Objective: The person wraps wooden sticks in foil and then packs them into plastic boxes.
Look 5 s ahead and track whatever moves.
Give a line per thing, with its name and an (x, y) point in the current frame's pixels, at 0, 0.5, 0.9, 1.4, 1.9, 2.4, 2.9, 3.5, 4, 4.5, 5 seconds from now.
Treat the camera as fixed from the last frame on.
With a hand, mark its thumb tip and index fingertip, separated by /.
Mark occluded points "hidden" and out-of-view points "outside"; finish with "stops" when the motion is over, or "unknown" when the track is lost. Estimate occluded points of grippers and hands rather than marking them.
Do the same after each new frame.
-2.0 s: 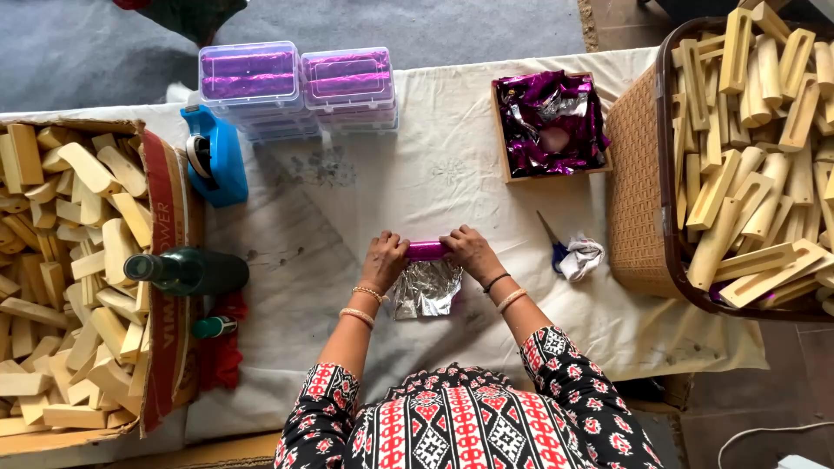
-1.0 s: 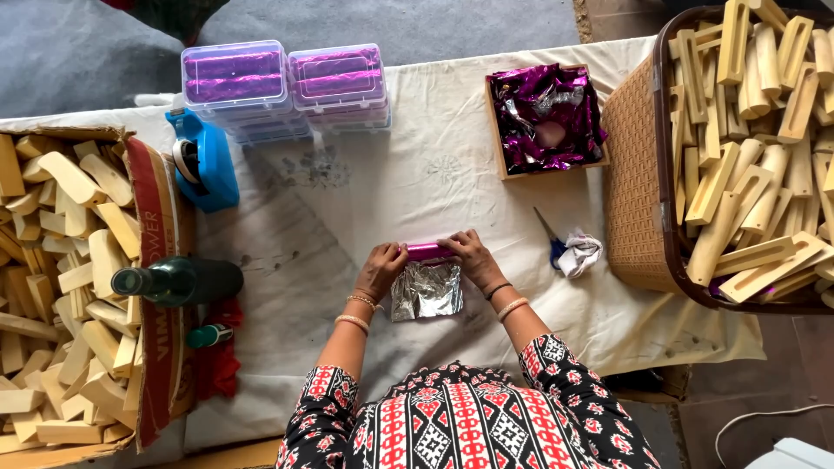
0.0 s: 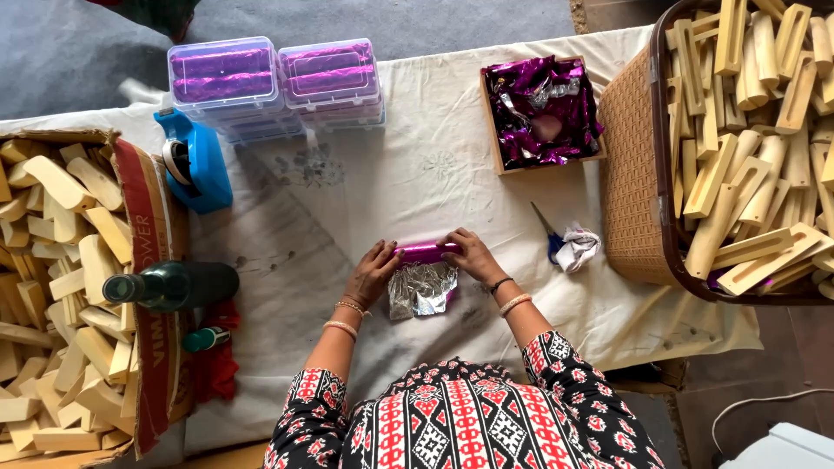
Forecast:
purple foil-wrapped stick: (424, 251) (424, 252) (420, 256) (419, 258) (421, 260) (421, 264) (421, 266) (425, 269) (424, 276) (425, 282) (426, 285)
left hand: (391, 267)/(400, 251) (390, 270)/(403, 256) (393, 274)/(402, 261) (399, 272)/(403, 262) (395, 270)/(403, 254) (395, 271)/(402, 259) (395, 273)/(400, 265) (397, 282)/(400, 275) (398, 284)/(399, 279) (395, 289)/(404, 273) (396, 291)/(404, 281)
right hand: (442, 257)/(437, 245) (445, 262)/(444, 248) (443, 259)/(442, 249) (445, 260)/(441, 248) (444, 264)/(442, 250) (443, 271)/(442, 256) (443, 273)/(444, 262) (444, 271)/(443, 250) (443, 281)/(444, 266) (442, 288)/(445, 273) (442, 287)/(441, 274)

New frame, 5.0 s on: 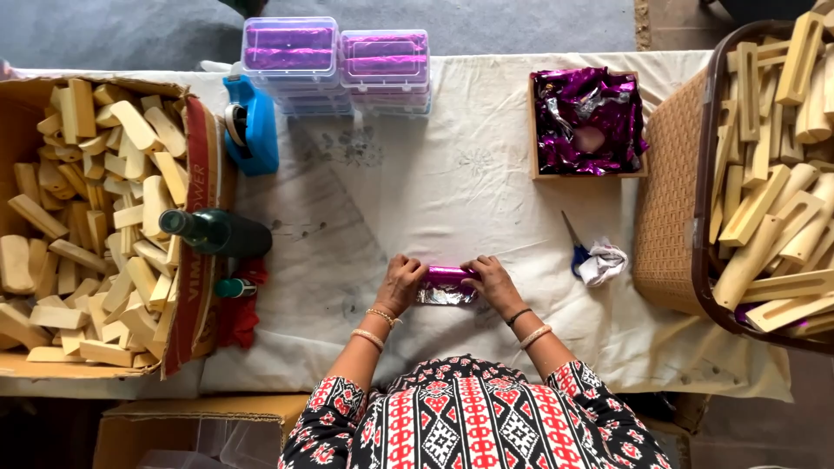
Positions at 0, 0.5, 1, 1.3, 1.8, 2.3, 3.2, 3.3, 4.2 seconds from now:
right hand: (463, 280)/(463, 267) (466, 289)/(465, 273) (464, 292)/(465, 276) (465, 293)/(465, 279) (467, 296)/(466, 280) (602, 192)/(614, 169) (651, 181)/(672, 159) (560, 228)/(557, 218) (469, 293)/(465, 279)

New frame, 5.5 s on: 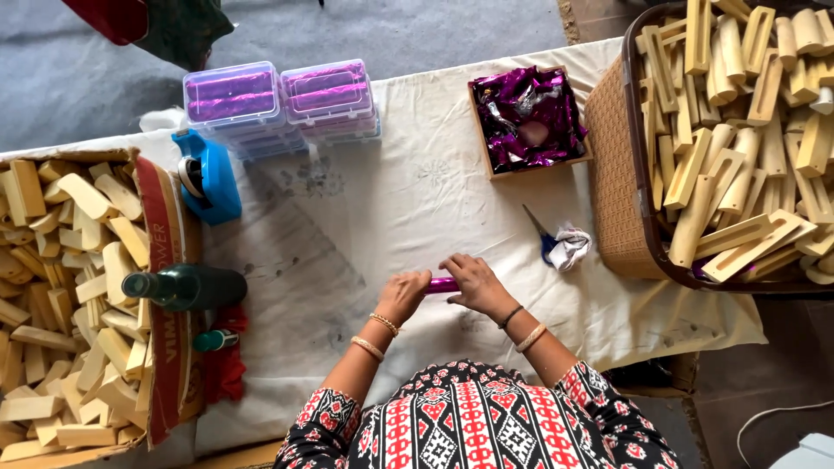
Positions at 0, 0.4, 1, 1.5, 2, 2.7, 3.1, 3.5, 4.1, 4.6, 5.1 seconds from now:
purple foil-wrapped stick: (440, 285) (439, 284) (448, 287) (456, 285) (471, 270) (464, 258) (463, 255) (461, 252) (477, 249) (464, 232) (466, 233)
left hand: (423, 285)/(420, 282) (433, 292)/(425, 282) (432, 292)/(432, 285) (438, 291)/(439, 287) (446, 279)/(448, 275) (442, 267)/(445, 261) (440, 266)/(440, 260) (445, 265)/(438, 247) (376, 320)/(370, 319) outside outside
right hand: (448, 296)/(441, 269) (447, 285)/(452, 278) (457, 288)/(462, 281) (470, 286)/(472, 281) (481, 287)/(493, 274) (475, 269)/(476, 251) (475, 264)/(475, 246) (477, 257)/(473, 241) (497, 257)/(491, 240) (483, 240)/(480, 225) (484, 241)/(479, 224)

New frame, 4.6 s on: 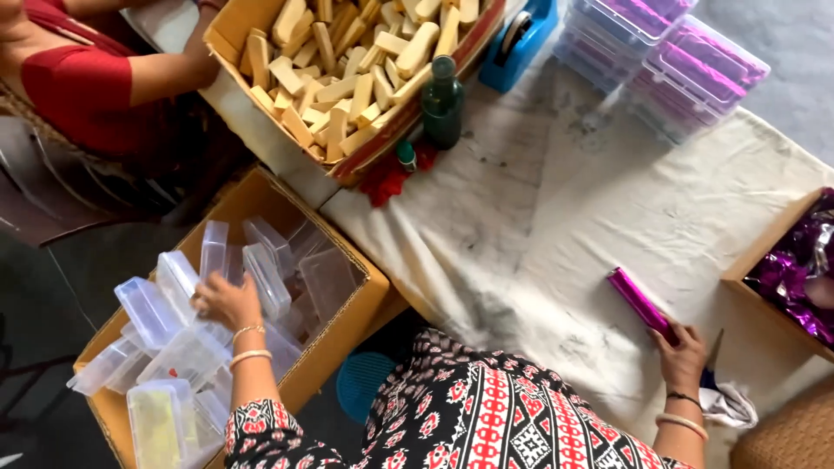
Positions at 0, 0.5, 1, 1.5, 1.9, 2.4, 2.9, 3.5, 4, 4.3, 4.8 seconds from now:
purple foil-wrapped stick: (641, 305) (642, 308) (641, 307) (640, 307) (641, 313) (646, 322) (643, 325) (652, 322) stops
clear hinged plastic box: hidden hidden hidden hidden hidden (144, 355) (273, 260) (572, 255) (562, 246) (595, 233) (564, 242)
crumpled white cloth: (727, 405) (727, 405) (727, 405) (727, 405) (727, 405) (727, 405) (727, 405) (727, 405) (727, 405) (727, 405) (733, 427)
clear hinged plastic box: (180, 284) (196, 290) (203, 293) (200, 301) (200, 301) (200, 301) (200, 301) hidden hidden hidden hidden
clear hinged plastic box: (147, 313) (147, 313) (147, 313) (163, 295) (164, 315) (164, 315) (164, 315) hidden hidden hidden hidden
left hand: (250, 273)/(220, 276) (224, 306)/(215, 308) (213, 320)/(189, 315) (206, 300)/(190, 297) (209, 376)/(170, 377) (181, 362)/(140, 370) (298, 222)/(269, 204) (553, 226)/(558, 209) (558, 217)/(567, 197) (562, 243)/(590, 221) (551, 279)/(545, 230)
right hand: (649, 328)/(663, 315) (650, 329)/(663, 314) (646, 331)/(663, 316) (645, 330)/(660, 314) (646, 337)/(661, 320) (649, 344)/(665, 327) (646, 348)/(661, 332) (654, 345)/(674, 328) (649, 344)/(668, 326) (646, 342)/(672, 324) (735, 432)/(743, 421)

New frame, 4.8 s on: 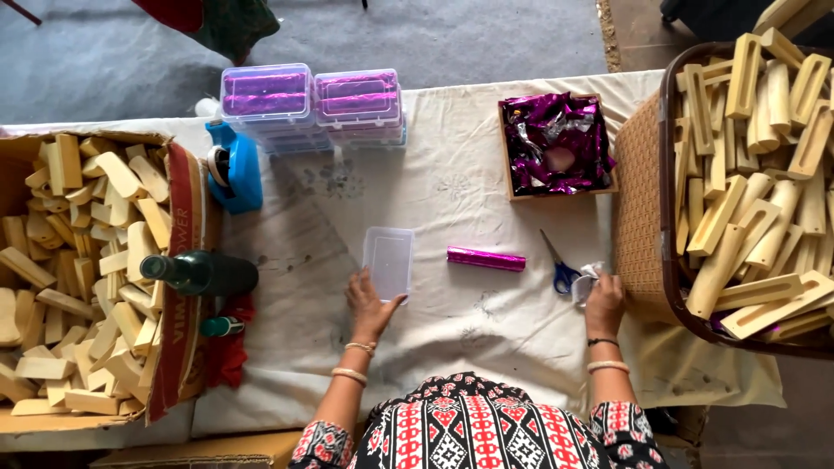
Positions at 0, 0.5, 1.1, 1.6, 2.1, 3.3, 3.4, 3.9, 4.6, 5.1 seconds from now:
purple foil-wrapped stick: (486, 259) (486, 259) (486, 259) (486, 259) (486, 259) (481, 260) (480, 260) (469, 252) (402, 262) (398, 262)
crumpled white cloth: (589, 280) (392, 296) (415, 294) (465, 310) stops
left hand: (406, 296)/(367, 268) (412, 302)/(367, 267) (413, 306)/(367, 267) (411, 305)/(372, 267) (332, 289)/(339, 274) (394, 300)/(391, 286) (397, 300)/(399, 289) (403, 303)/(391, 286) stops
right hand: (595, 279)/(592, 268) (395, 300)/(380, 297) (426, 300)/(409, 294) (434, 288)/(430, 267) (421, 292)/(417, 275) (484, 272)/(481, 251) (484, 274)/(480, 253) (475, 264)/(475, 245) (402, 270)/(398, 266) (397, 270)/(392, 266)

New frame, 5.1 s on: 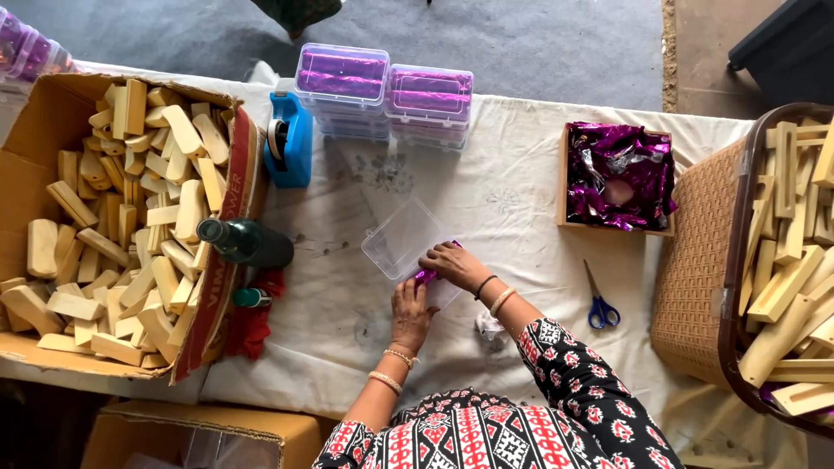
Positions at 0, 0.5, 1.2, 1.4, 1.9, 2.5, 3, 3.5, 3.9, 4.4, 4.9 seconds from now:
clear hinged plastic box: (425, 259) (426, 259) (441, 249) (440, 249) (450, 252) (450, 262) stops
crumpled white cloth: (490, 324) (490, 324) (490, 324) (490, 324) (511, 352) (586, 351) (589, 351) (593, 328) (585, 313) (576, 319) (596, 333)
slotted wooden stick: (786, 283) (786, 283) (786, 283) (786, 283) (786, 283) (786, 283) (788, 266) (600, 321) (587, 309) (570, 311) (538, 281)
left hand: (436, 308)/(423, 283) (436, 308)/(424, 281) (407, 273)/(421, 255) (417, 273)/(418, 260) (473, 284)/(474, 280) (743, 323)/(765, 312) (740, 275)/(750, 264) (570, 337)/(573, 316) (562, 328)/(566, 316) (538, 317)/(536, 339) (520, 298)/(517, 277)
right hand: (432, 271)/(428, 266) (451, 265)/(452, 243) (467, 254)/(479, 247) (465, 257)/(481, 247) (513, 358)/(510, 344) (579, 356)/(593, 341) (586, 357)/(597, 342) (615, 323)/(600, 307) (594, 308)/(592, 298) (575, 311)/(586, 307) (583, 338)/(583, 328)

